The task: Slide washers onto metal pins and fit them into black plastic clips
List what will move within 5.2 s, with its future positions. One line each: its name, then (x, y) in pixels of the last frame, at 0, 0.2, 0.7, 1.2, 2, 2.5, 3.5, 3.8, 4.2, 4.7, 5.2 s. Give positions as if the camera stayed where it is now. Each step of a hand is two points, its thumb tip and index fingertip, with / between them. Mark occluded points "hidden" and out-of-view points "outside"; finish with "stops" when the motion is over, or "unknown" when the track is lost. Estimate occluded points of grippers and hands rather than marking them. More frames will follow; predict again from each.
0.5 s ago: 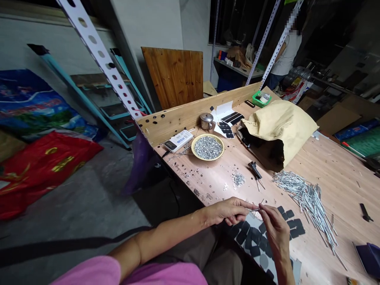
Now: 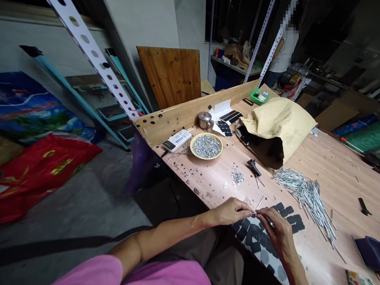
black plastic clip with metal pin: (252, 169) (252, 169) (252, 169) (252, 169) (253, 169) (252, 169) (244, 176) (229, 178) (229, 181) (237, 185) (241, 192)
left hand: (252, 214)/(255, 217) (252, 214)/(254, 213) (254, 214)/(259, 217) (260, 205)/(258, 209) (255, 177)/(260, 177) (258, 181)/(259, 179) (243, 177)/(245, 176) (230, 180)/(234, 175) (229, 183)/(232, 181) (237, 188)/(241, 185) (243, 194)/(248, 191)
right hand: (260, 215)/(257, 215) (261, 213)/(259, 216) (260, 213)/(258, 218) (262, 212)/(257, 214) (299, 219)/(297, 220) (285, 227)/(278, 226) (308, 283)/(305, 277) (277, 224)/(274, 222) (245, 181)/(244, 182) (245, 181)/(245, 184) (250, 191)/(248, 194)

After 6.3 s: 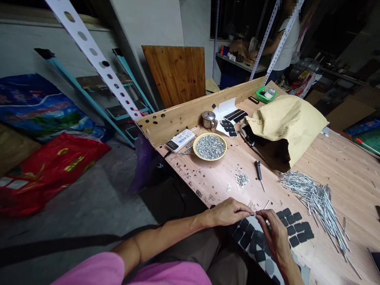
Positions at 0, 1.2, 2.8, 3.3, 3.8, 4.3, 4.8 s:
black plastic clip with metal pin: (252, 214) (262, 217) hidden hidden hidden hidden hidden
black plastic clip with metal pin: (259, 172) (259, 172) (259, 172) (259, 172) (251, 171) (239, 177) (244, 188)
left hand: (249, 214)/(253, 214) (266, 216)/(262, 213) (267, 211)/(269, 208) (258, 184)/(265, 187) (269, 178)/(269, 183) (242, 178)/(241, 178) (245, 190)/(248, 189)
right hand: (259, 216)/(257, 217) (267, 219)/(261, 222) (301, 240)/(296, 240) unknown

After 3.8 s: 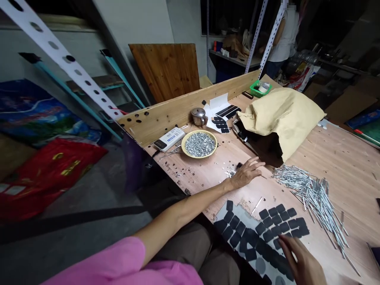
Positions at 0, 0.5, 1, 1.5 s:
black plastic clip with metal pin: (242, 167) (228, 172) (233, 184) (238, 194)
left hand: (260, 173)/(261, 178) (230, 174)/(229, 174) (233, 186)/(238, 185) (240, 196)/(247, 195)
right hand: (279, 231)/(275, 226) (243, 176)/(242, 177) (243, 180)/(247, 180) (246, 194)/(255, 193)

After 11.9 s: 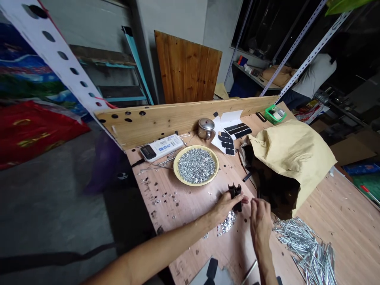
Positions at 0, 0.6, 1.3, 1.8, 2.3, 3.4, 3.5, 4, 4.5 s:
thin metal pin: (249, 272) (249, 272) (249, 272) (249, 272) (249, 272) (264, 271) outside outside hidden
bunch of black plastic clips: (236, 196) (235, 200) (233, 192) (234, 191) (237, 189) (244, 248) (245, 259) outside outside
single black plastic clip: (259, 194) (251, 200) (260, 182) hidden hidden hidden hidden hidden hidden
left hand: (246, 196)/(245, 197) (248, 198)/(245, 201) (244, 193)/(243, 191) (247, 197)/(245, 189) (249, 199)/(247, 190) unknown
right hand: (252, 202)/(251, 200) (250, 210)/(252, 211) (257, 190)/(260, 188) (262, 184)/(264, 185) (262, 191)/(265, 189) (262, 266)/(264, 268) outside/(307, 282) outside (301, 275)/(296, 275)

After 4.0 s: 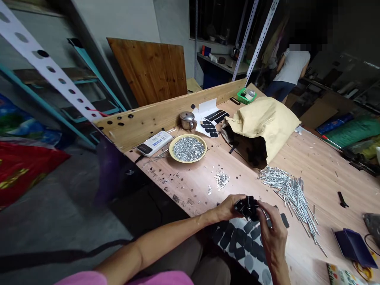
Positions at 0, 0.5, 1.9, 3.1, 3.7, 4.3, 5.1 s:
bunch of black plastic clips: (248, 207) (251, 200) hidden (263, 206) (266, 204) (259, 188) (265, 198)
thin metal pin: hidden hidden hidden hidden hidden (291, 203) (281, 197)
left hand: (249, 218)/(247, 208) (259, 213)/(257, 202) unknown
right hand: (264, 210)/(264, 203) (281, 197)/(279, 200) (288, 203)/(287, 207) (294, 204)/(286, 201) (290, 201)/(294, 191) (295, 197)/(305, 191) (293, 206)/(290, 198)

